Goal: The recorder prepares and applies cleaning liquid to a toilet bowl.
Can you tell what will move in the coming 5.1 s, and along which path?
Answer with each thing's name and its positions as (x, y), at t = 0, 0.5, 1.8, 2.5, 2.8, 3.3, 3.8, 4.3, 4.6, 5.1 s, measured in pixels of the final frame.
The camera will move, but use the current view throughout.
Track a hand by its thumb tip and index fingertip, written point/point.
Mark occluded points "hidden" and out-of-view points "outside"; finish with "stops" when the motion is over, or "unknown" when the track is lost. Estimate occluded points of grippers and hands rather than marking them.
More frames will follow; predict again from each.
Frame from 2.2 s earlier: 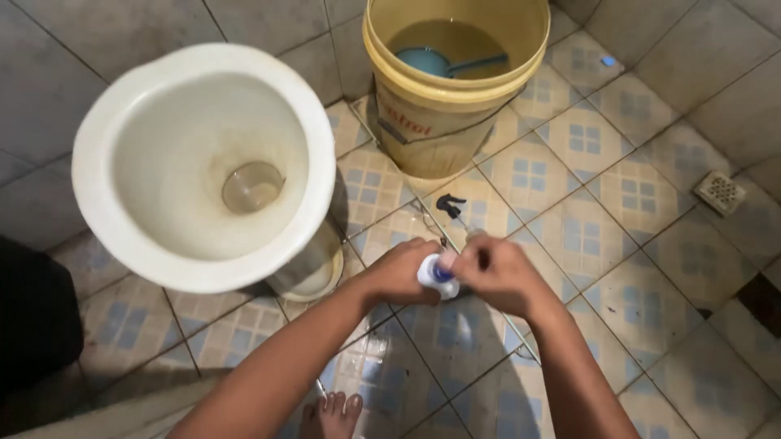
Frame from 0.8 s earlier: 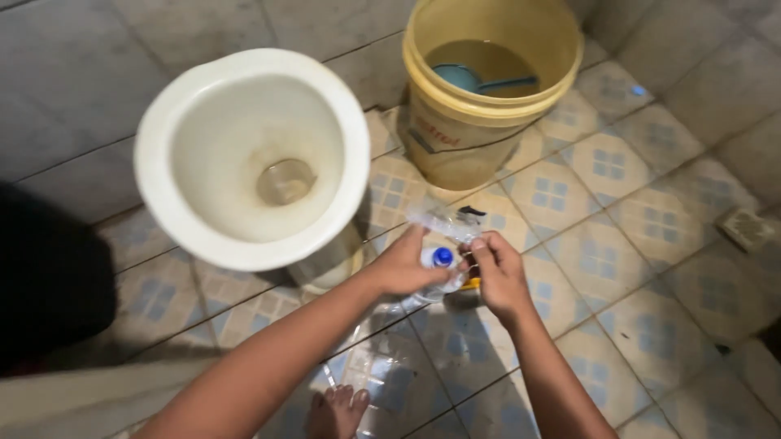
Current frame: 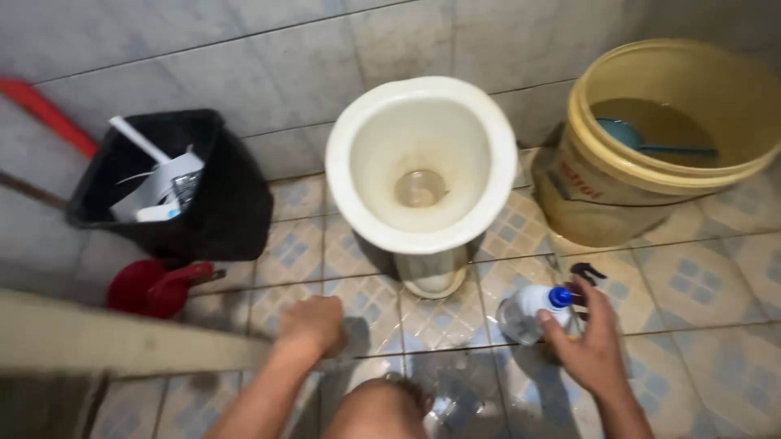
white toilet cleaner bottle: (532, 312) (534, 320) (534, 320) (543, 344) (542, 340) (535, 406) (535, 424) outside outside outside
blue bottle cap: (559, 298) (560, 305) (560, 305) (567, 332) (565, 330) (615, 394) (652, 428) outside outside outside
small clear spray bottle body: hidden (584, 302) (627, 360) (658, 412) (594, 387) (617, 388) (652, 388) stops
clear plastic seal wrapper: (283, 222) (121, 194) hidden hidden hidden hidden hidden hidden hidden hidden
left hand: (332, 336)/(328, 324) (388, 360)/(380, 351) unknown
right hand: (542, 317)/(573, 278) (614, 309)/(623, 290) (620, 406)/(641, 399) (632, 423)/(641, 403) (581, 399)/(607, 372) (635, 388)/(639, 372) (633, 413)/(635, 414) outside outside outside

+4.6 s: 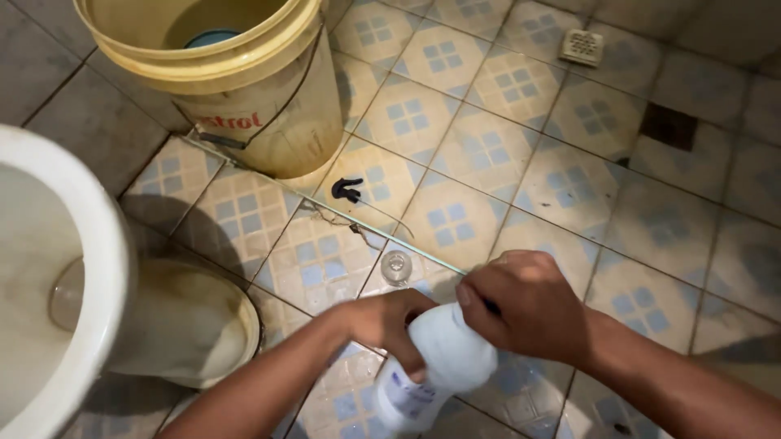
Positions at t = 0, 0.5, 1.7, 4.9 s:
white toilet cleaner bottle: (430, 366) (414, 379) (394, 392) (433, 355)
blue bottle cap: (464, 324) (483, 292) hidden hidden
left hand: (416, 376)/(444, 341) (438, 393)/(438, 355) (395, 372)/(422, 346) (250, 191)/(214, 112)
right hand: (459, 296)/(472, 296) (461, 299)/(494, 323) (450, 347)/(440, 333) (430, 395)/(431, 323)

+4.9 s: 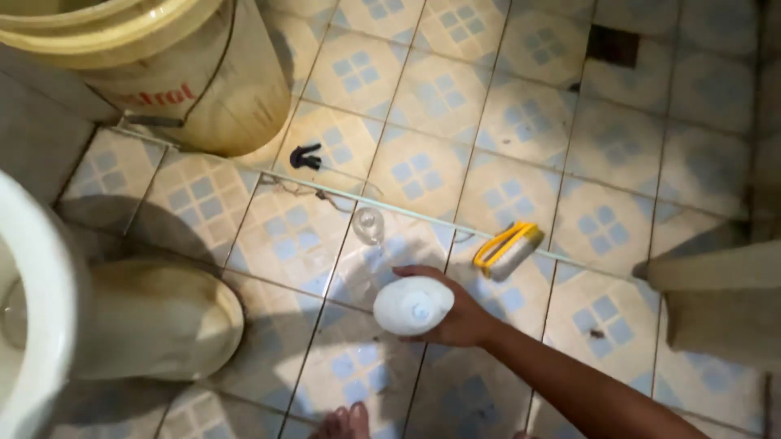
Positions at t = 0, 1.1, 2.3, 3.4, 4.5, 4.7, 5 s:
white toilet cleaner bottle: (412, 306) (479, 293) (565, 177) (564, 131) (571, 131) (569, 133) (572, 141)
small clear spray bottle body: (369, 224) (361, 197) (389, 242) (387, 234) (389, 221) stops
left hand: (153, 166)/(88, 79) (361, 221)/(357, 178) (391, 267)/(392, 232) (401, 260)/(396, 221) (390, 252)/(408, 208) stops
right hand: (410, 346)/(401, 275) (468, 320)/(451, 268) (547, 236)/(506, 190) (514, 188)/(490, 166) (560, 190)/(526, 152) (559, 192)/(525, 151) (560, 198)/(529, 158)

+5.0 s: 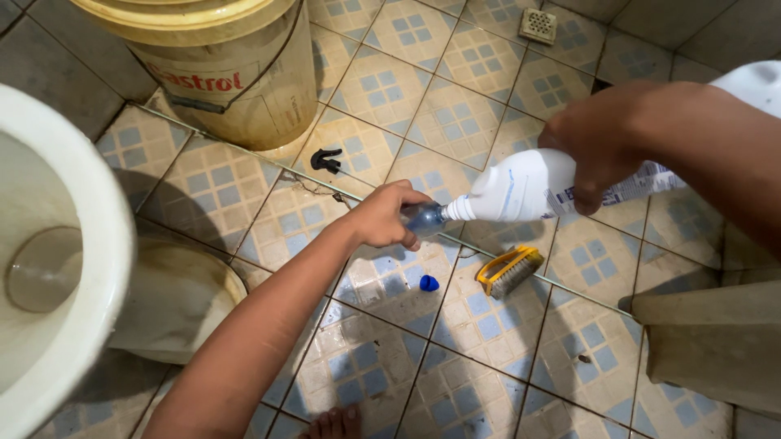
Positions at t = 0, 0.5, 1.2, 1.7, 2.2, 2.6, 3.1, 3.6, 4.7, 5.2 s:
white toilet cleaner bottle: (607, 165) (607, 182) (609, 206) (612, 215) (607, 230) (573, 280) (542, 328) (548, 329) (555, 328) (555, 330)
small clear spray bottle body: (420, 219) (419, 216) (421, 214) (421, 215) (420, 213) (414, 239) (407, 244) (406, 234) (412, 240) (412, 244)
left hand: (414, 251)/(434, 211) (418, 248)/(437, 206) (423, 247)/(437, 203) (423, 248)/(437, 203) (421, 245)/(439, 200) (415, 264)/(425, 228) (408, 261)/(414, 230) (411, 254)/(401, 190) (415, 261)/(408, 196) (415, 263)/(409, 199)
right hand: (591, 213)/(563, 177) (595, 220)/(574, 186) (592, 241)/(571, 211) (584, 247)/(568, 219) (590, 259)/(573, 234) (550, 299)/(543, 272) (516, 327)/(507, 315) (525, 319)/(511, 305) (524, 313)/(521, 307) (524, 313)/(519, 308)

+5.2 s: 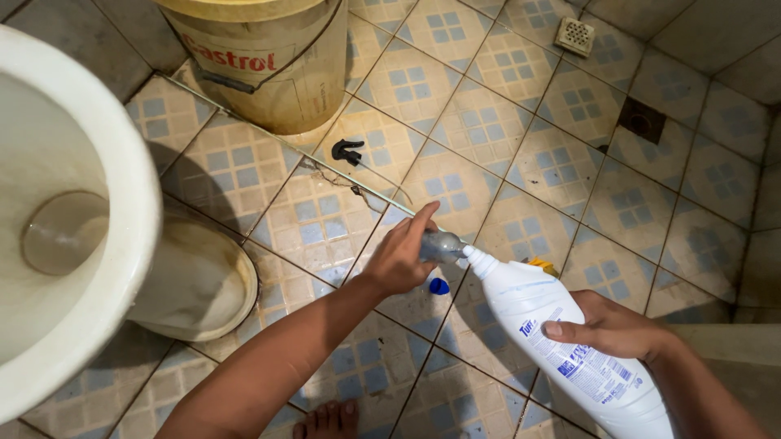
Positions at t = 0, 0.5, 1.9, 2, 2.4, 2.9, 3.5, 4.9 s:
white toilet cleaner bottle: (571, 346) (579, 332) (575, 277) (576, 276) (580, 276) (578, 274) stops
small clear spray bottle body: (439, 246) (435, 251) (421, 253) stops
left hand: (435, 266)/(435, 202) (433, 270)/(432, 209) (443, 236)/(451, 199) (482, 211)/(489, 203) (545, 218)/(521, 228) (507, 269)/(526, 244) stops
right hand: (542, 327)/(534, 321) (538, 314)/(539, 306) (505, 282)/(533, 273) (507, 283)/(531, 269) (511, 282)/(519, 261) (515, 285)/(533, 269) (517, 285)/(534, 269) (511, 287)/(532, 270)

